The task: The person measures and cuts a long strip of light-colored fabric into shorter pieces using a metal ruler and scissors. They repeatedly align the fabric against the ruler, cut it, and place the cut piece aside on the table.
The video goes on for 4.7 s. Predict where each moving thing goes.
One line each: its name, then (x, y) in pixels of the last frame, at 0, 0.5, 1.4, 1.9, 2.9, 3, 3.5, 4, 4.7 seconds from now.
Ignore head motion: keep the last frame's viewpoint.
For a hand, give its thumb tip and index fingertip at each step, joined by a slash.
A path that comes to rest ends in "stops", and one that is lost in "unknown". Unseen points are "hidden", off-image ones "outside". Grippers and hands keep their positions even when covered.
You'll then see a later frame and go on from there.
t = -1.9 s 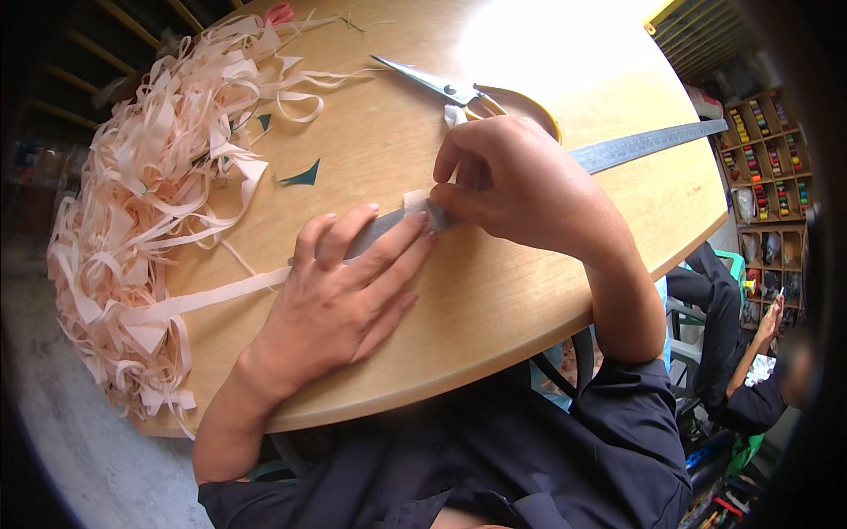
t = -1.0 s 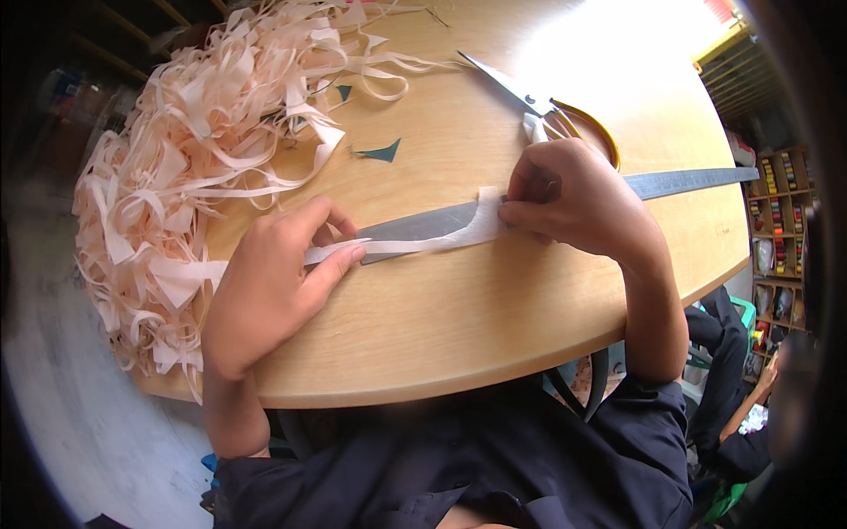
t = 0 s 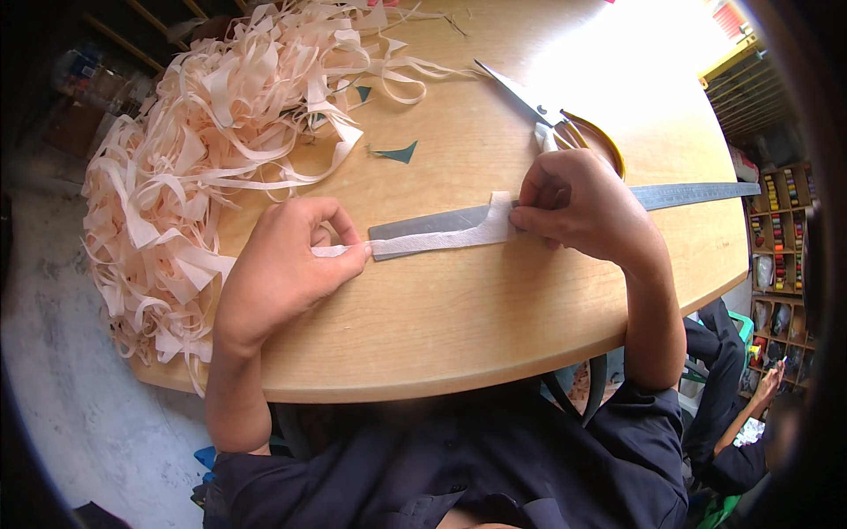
scissors with yellow handles: (553, 123) (553, 123) (554, 120) (555, 83) (451, 239) (448, 229) (447, 226) (455, 241) (559, 106)
short peach fabric piece with wide end: (447, 239) (447, 238) (432, 145) (344, 121) (353, 119) (356, 111) (355, 108) (343, 133) (342, 133)
left hand: (364, 249)/(348, 254) (363, 250)/(349, 252) (352, 195)/(350, 197) (300, 141)/(308, 140) (318, 144)/(326, 145) (320, 141)/(328, 146) (327, 143)/(332, 139) (322, 176)/(343, 168) (301, 151)/(315, 133)
right hand: (520, 213)/(533, 208) (522, 213)/(533, 211) (572, 153)/(589, 144) (551, 133)/(564, 116) (460, 298)/(470, 287) (454, 289)/(467, 278) (454, 291)/(469, 276) (472, 307)/(477, 283) (568, 140)/(580, 111)

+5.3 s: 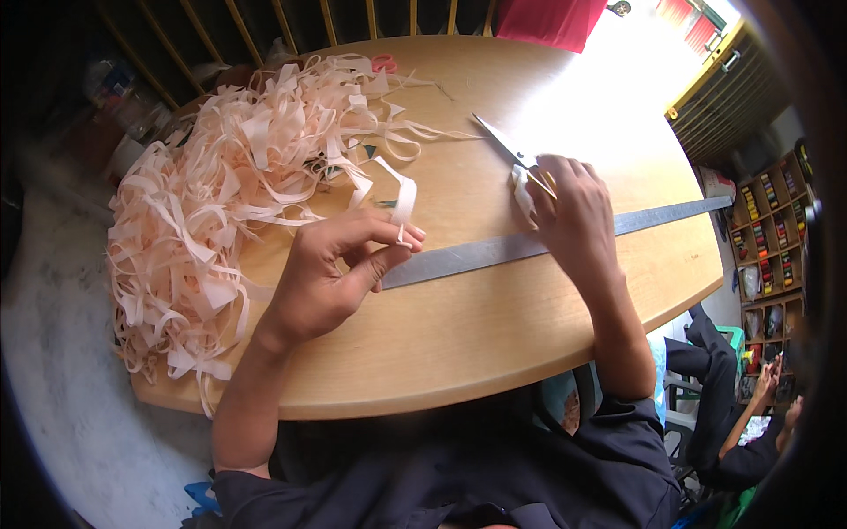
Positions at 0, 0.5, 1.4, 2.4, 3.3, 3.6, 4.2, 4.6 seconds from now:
short peach fabric piece with wide end: (405, 192) (717, 250) hidden hidden hidden hidden hidden hidden
long peach fabric strip: (401, 243) (381, 219) (408, 231) (418, 223) (362, 175) (366, 242) (442, 251) (421, 272)
left hand: (403, 255)/(414, 247) (388, 235)/(401, 222) (408, 236)/(408, 231) (330, 245)/(329, 243) (55, 236)/(63, 241) (84, 199)/(73, 204) (402, 269)/(400, 270) (345, 286)/(321, 286)
right hand: (527, 187)/(537, 158) (710, 279)/(699, 259) (630, 254)/(628, 250) (518, 195)/(517, 211) (561, 148)/(557, 177) (528, 166)/(529, 196) (482, 230)/(491, 256) (493, 252)/(501, 258)

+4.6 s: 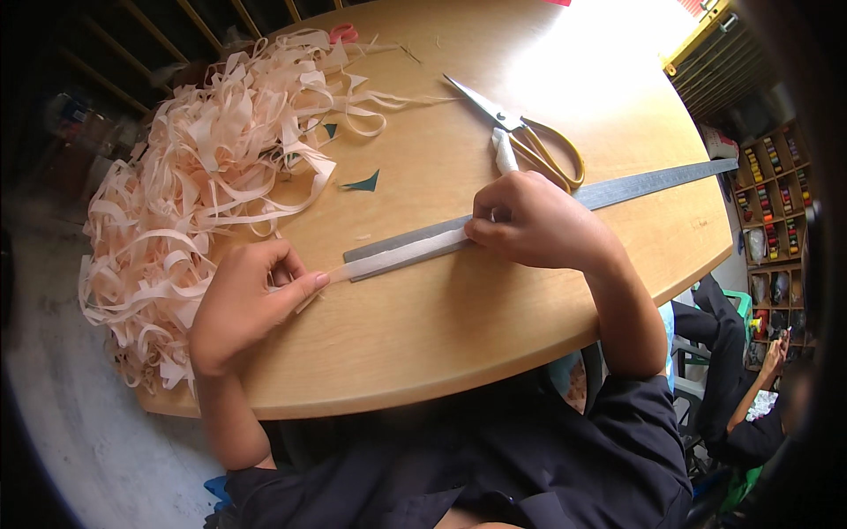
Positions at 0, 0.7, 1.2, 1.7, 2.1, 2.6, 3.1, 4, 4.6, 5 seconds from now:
long peach fabric strip: (397, 257) (392, 251) (441, 246) (408, 259) (405, 251) (456, 239) (464, 243) (464, 238) (409, 261) (407, 256)
left hand: (318, 280)/(296, 281) (388, 273)/(382, 243) (430, 248)/(423, 240) (371, 257)/(360, 239) (417, 267)/(427, 231) (427, 303)/(448, 253) (435, 306)/(454, 255) (437, 300)/(452, 254) (348, 294)/(338, 280) (348, 277)/(333, 266)
right hand: (477, 228)/(487, 233) (492, 165)/(504, 169) (460, 243)/(463, 230) (460, 243)/(475, 236) (454, 237)/(479, 234) (477, 197)/(490, 200) (487, 190)/(497, 187) (497, 244)/(483, 246) (489, 241)/(504, 251) (490, 242)/(494, 248)

